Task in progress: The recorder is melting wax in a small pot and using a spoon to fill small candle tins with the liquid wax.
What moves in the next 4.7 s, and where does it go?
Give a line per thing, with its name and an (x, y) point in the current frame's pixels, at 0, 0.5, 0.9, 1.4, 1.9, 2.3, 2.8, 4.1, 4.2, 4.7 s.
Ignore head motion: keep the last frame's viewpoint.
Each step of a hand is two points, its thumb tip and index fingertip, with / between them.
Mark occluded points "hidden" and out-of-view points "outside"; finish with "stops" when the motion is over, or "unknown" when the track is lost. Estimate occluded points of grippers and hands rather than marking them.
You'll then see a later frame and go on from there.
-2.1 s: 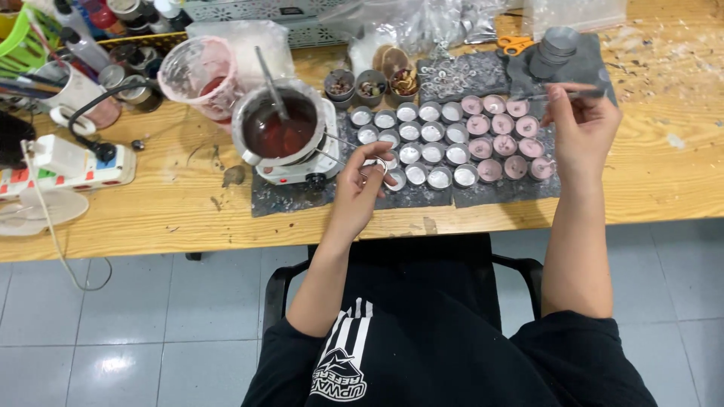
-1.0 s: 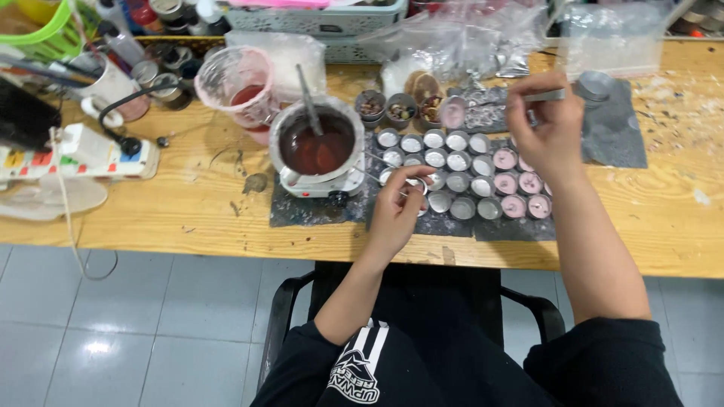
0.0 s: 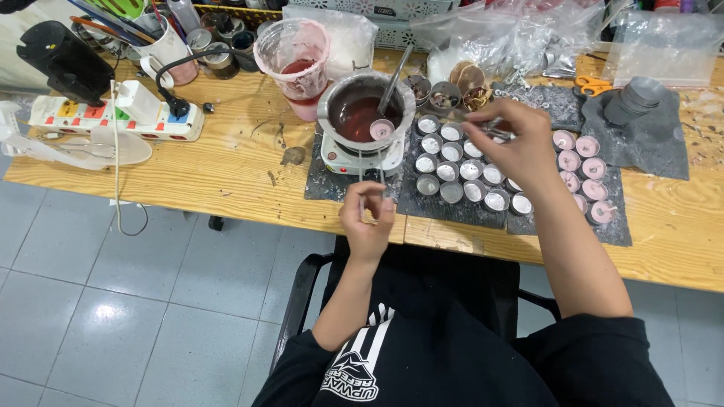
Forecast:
metal spoon: (391, 86) (391, 86) (400, 117) (390, 79) (381, 92) (385, 72) (380, 85) (382, 82) (378, 86) (378, 97)
metal tweezers: (481, 127) (468, 172) (460, 172) stops
small round tealight tin: (382, 130) (382, 130) (382, 130) (382, 130) (368, 131) (365, 117) (370, 112) (372, 109) (370, 112) (363, 123)
left hand: (391, 199)/(381, 189) (321, 165)/(320, 164) (286, 148)/(298, 151) (282, 135)/(294, 140) (282, 135)/(293, 140) (285, 131)/(297, 136) stops
right hand: (464, 125)/(471, 120) (468, 171)/(480, 172) (413, 125)/(416, 105) (440, 57)/(421, 69) (407, 112)/(402, 110) (418, 107)/(412, 101) (405, 117)/(401, 109) (408, 114)/(405, 107) (405, 119)/(400, 111) (405, 119)/(401, 115)

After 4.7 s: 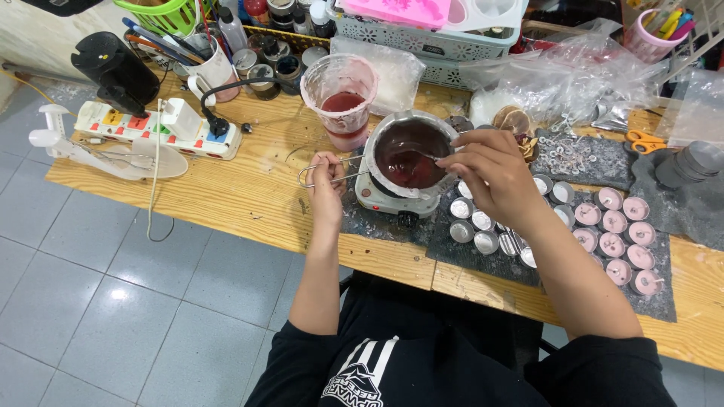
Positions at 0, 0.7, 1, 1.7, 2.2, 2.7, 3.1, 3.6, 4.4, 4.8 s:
small round tealight tin: (405, 165) (414, 168) (402, 168) (413, 169) (403, 172) (401, 172) (408, 173) (419, 169) stops
right hand: (450, 167)/(445, 163) (451, 166)/(448, 162) (448, 172)/(444, 169) (451, 170)/(450, 165) (449, 168)/(447, 164) (462, 159)/(458, 159) (445, 171)/(444, 167) (451, 168)/(451, 166) (455, 162)/(451, 162) (458, 161)/(454, 162)

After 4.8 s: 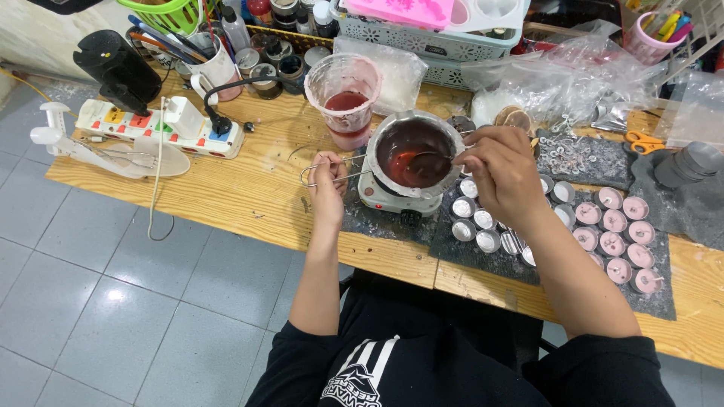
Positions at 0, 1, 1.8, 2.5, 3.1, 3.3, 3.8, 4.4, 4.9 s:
metal spoon: (446, 158) (443, 150) (447, 156) (436, 147) (457, 140) (452, 149) (456, 150) (453, 155) (463, 147)
small round tealight tin: (421, 167) (419, 164) (419, 172) (419, 165) (417, 164) (407, 159) (402, 167) (409, 160) (409, 160)
right hand: (461, 160)/(457, 161) (455, 160)/(453, 160) (458, 160)/(456, 161) (451, 162)/(446, 154) (470, 147)/(469, 145) (466, 148)/(463, 149) (492, 127)/(476, 136) (483, 131)/(469, 142) (510, 145)/(514, 148)

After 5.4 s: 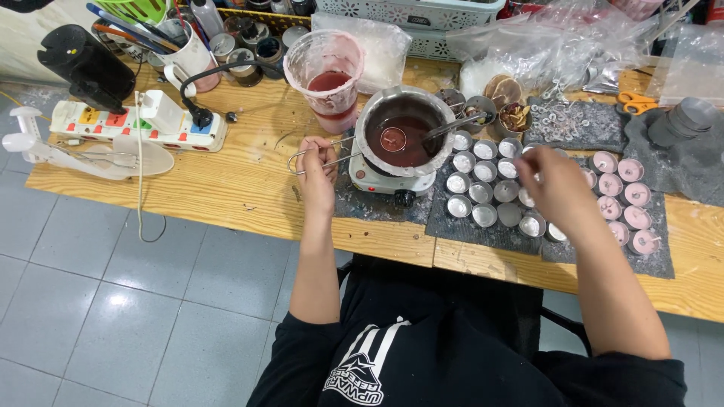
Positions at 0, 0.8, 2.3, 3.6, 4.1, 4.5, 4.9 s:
metal tweezers: (523, 170) (392, 126) (418, 141) (482, 163) (490, 165) (567, 157) (677, 160)
small round tealight tin: (393, 139) (386, 131) (410, 146) (439, 148) (442, 151) (499, 138) (614, 155)
right hand: (511, 168)/(521, 170) (419, 131)/(431, 127) (458, 152)/(466, 149) (488, 166)/(493, 165) (490, 165)/(495, 164) (550, 162)/(562, 159) (655, 151)/(675, 157)

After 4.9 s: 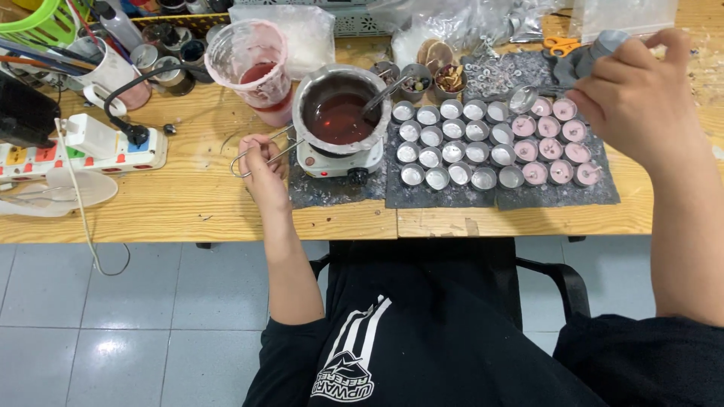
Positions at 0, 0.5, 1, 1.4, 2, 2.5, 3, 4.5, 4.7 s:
metal spoon: (382, 96) (382, 96) (382, 96) (382, 96) (379, 110) (355, 113) (367, 112) (383, 101) (385, 108)
metal tweezers: (554, 90) (539, 93) (543, 79) (461, 141) hidden hidden hidden hidden hidden
right hand: (571, 92)/(589, 95) (543, 95)/(559, 93) (534, 87)/(555, 85) (459, 150)/(462, 143) (386, 109)/(383, 93) (366, 106)/(362, 105) (382, 105)/(377, 104) (393, 79)/(391, 89) (395, 74)/(389, 93)

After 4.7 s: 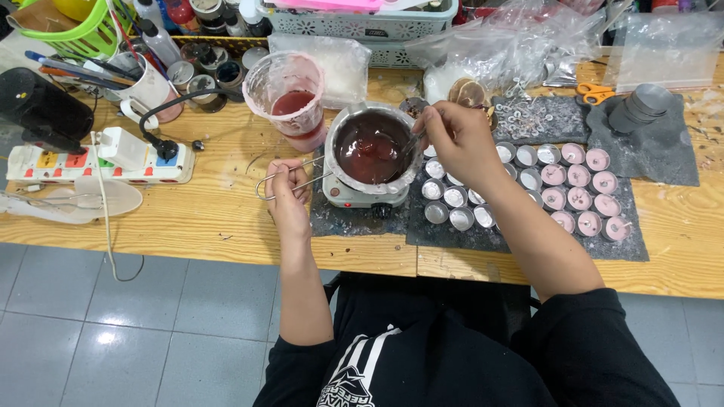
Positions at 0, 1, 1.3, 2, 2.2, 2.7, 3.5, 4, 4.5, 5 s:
metal spoon: (412, 142) (399, 149) (408, 152) (409, 149) (412, 146) (420, 158) (421, 165) (409, 159) (416, 158) (419, 163)
right hand: (425, 113)/(418, 130) (416, 129)/(410, 137) (435, 111)/(424, 127) (441, 106)/(428, 122) (446, 109)/(431, 126) (476, 145)/(460, 154) (482, 186)/(470, 183) (430, 157)/(422, 160) (464, 123)/(445, 137) (469, 142)/(455, 152)

